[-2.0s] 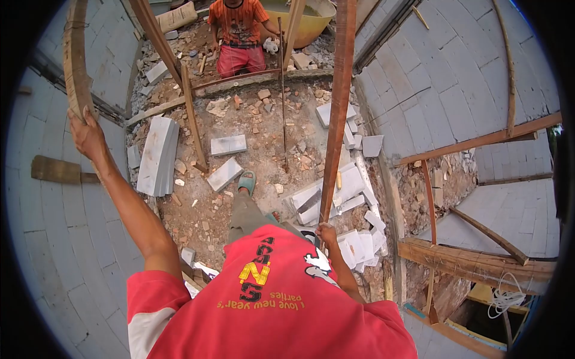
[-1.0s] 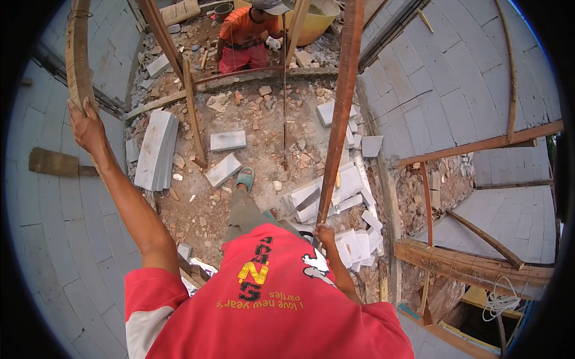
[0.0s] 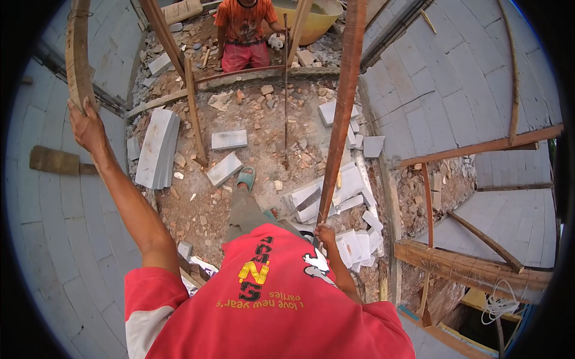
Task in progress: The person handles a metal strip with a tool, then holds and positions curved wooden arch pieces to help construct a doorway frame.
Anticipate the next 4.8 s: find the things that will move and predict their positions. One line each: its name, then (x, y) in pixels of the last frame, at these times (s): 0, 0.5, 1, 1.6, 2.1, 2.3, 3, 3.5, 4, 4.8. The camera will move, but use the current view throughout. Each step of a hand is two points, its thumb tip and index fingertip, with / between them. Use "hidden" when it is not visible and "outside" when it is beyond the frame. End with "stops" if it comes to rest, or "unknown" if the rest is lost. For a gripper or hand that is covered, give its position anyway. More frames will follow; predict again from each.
left hand: (87, 96)/(70, 99) (87, 95)/(71, 98) (125, 70)/(109, 64) (226, 163)/(222, 157) (228, 223)/(223, 223) (252, 254)/(250, 255) (298, 253)/(296, 252) (279, 310)/(278, 309) (307, 271)/(306, 269) (317, 345)/(317, 342)
right hand: (319, 227)/(317, 224) (319, 221)/(317, 220) (316, 202)/(314, 201) (304, 197)/(303, 197) (289, 148)/(289, 151) (272, 144)/(274, 147) (209, 214)/(211, 212) (214, 241)/(215, 240) (224, 300)/(225, 297) outside

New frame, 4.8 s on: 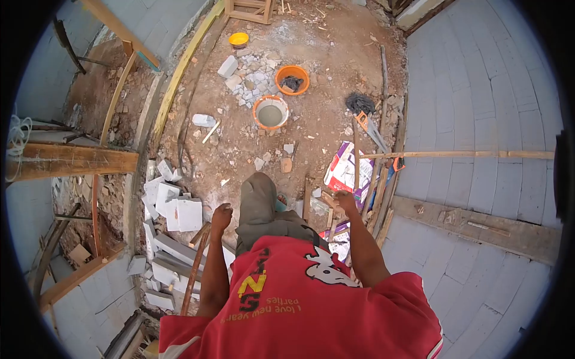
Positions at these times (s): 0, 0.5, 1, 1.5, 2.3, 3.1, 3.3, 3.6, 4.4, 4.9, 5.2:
small metal nail: hidden hidden hidden hidden (280, 66) hidden hidden hidden hidden hidden (202, 355)
left hand: (231, 210)/(230, 205) (237, 163)/(239, 165) (278, 119)/(270, 119) (297, 134)/(287, 136) (290, 132)/(281, 135) (240, 216)/(242, 218) (278, 224)/(281, 224) (299, 210)/(296, 211) (259, 285)/(262, 281) (267, 330)/(267, 325) (263, 346)/(263, 343)
right hand: (336, 194)/(334, 195) (326, 114)/(324, 117) (296, 72)/(296, 73) (287, 82)/(286, 82) (284, 65)/(286, 66) (205, 123)/(205, 125) (182, 151)/(183, 154) (181, 184)/(184, 182) (193, 315)/(191, 314) (201, 339)/(202, 339) (204, 356)/(203, 355)

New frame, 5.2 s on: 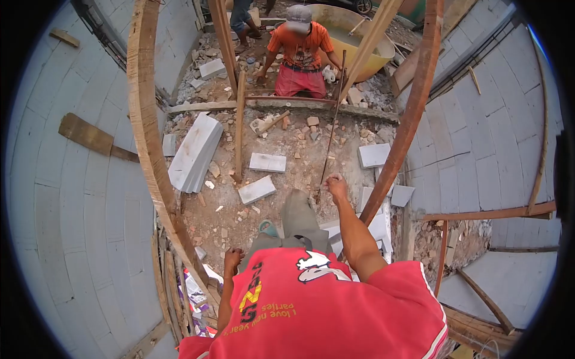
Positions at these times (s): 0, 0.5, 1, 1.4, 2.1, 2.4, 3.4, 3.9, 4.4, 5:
small metal nail: (332, 178) (332, 99) (327, 84) (325, 76) hidden hidden hidden hidden hidden hidden
left hand: (239, 249)/(241, 249) (252, 224)/(254, 224) (268, 202)/(267, 203) (273, 190)/(273, 193) (263, 186)/(264, 188) (256, 208)/(257, 210) (311, 99)/(308, 99) (335, 108)/(328, 104) (340, 103)/(338, 98) (340, 103)/(339, 99)
right hand: (328, 177)/(329, 176) (327, 104)/(327, 104) (323, 85)/(323, 85) (321, 78)/(321, 79) (314, 81)/(314, 82) (333, 93)/(335, 94) (365, 58)/(361, 56) (363, 56)/(355, 58) (364, 58)/(355, 58) (362, 53)/(353, 54)

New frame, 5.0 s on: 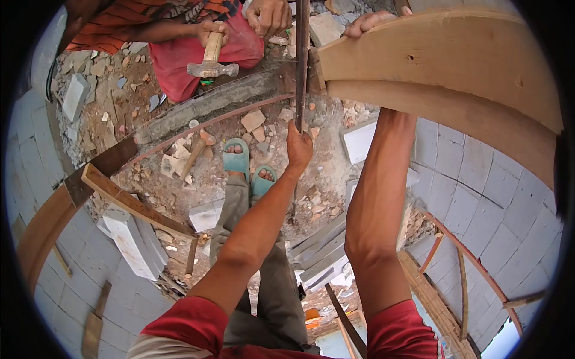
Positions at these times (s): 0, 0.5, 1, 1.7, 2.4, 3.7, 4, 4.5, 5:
long thin dark strip: (300, 108) (305, 107) (307, 107) (315, 94) stops
left hand: (304, 132)/(300, 119) (305, 133)/(296, 120) (311, 134)/(299, 120) (310, 120)/(306, 124) stops
right hand: (428, 35)/(381, 36) (408, 24)/(371, 29) stops

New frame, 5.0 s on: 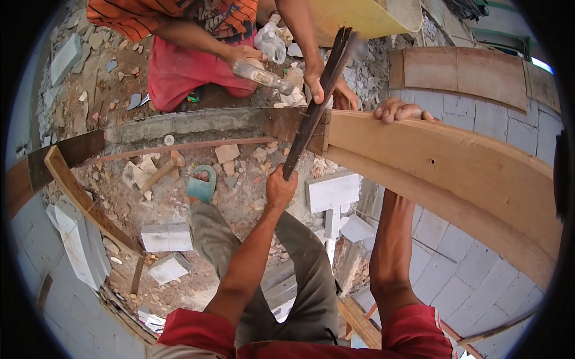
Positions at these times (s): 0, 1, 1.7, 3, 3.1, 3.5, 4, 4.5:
long thin dark strip: (301, 142) (300, 142) (300, 142) (299, 143) (299, 144) (299, 148) (289, 168) (289, 168)
left hand: (294, 172)/(289, 173) (295, 173)/(289, 171) (293, 172)/(287, 174) (293, 173)/(288, 171) (293, 173)/(288, 171) (289, 185)/(276, 166) (184, 237)/(175, 222) (165, 249)/(159, 238)
right hand: (428, 116)/(401, 118) (429, 115)/(400, 120) (427, 115)/(400, 118) (428, 116)/(400, 119) (428, 116)/(400, 118) (431, 117)/(402, 119) (447, 141)/(428, 112) (479, 184)/(454, 132)

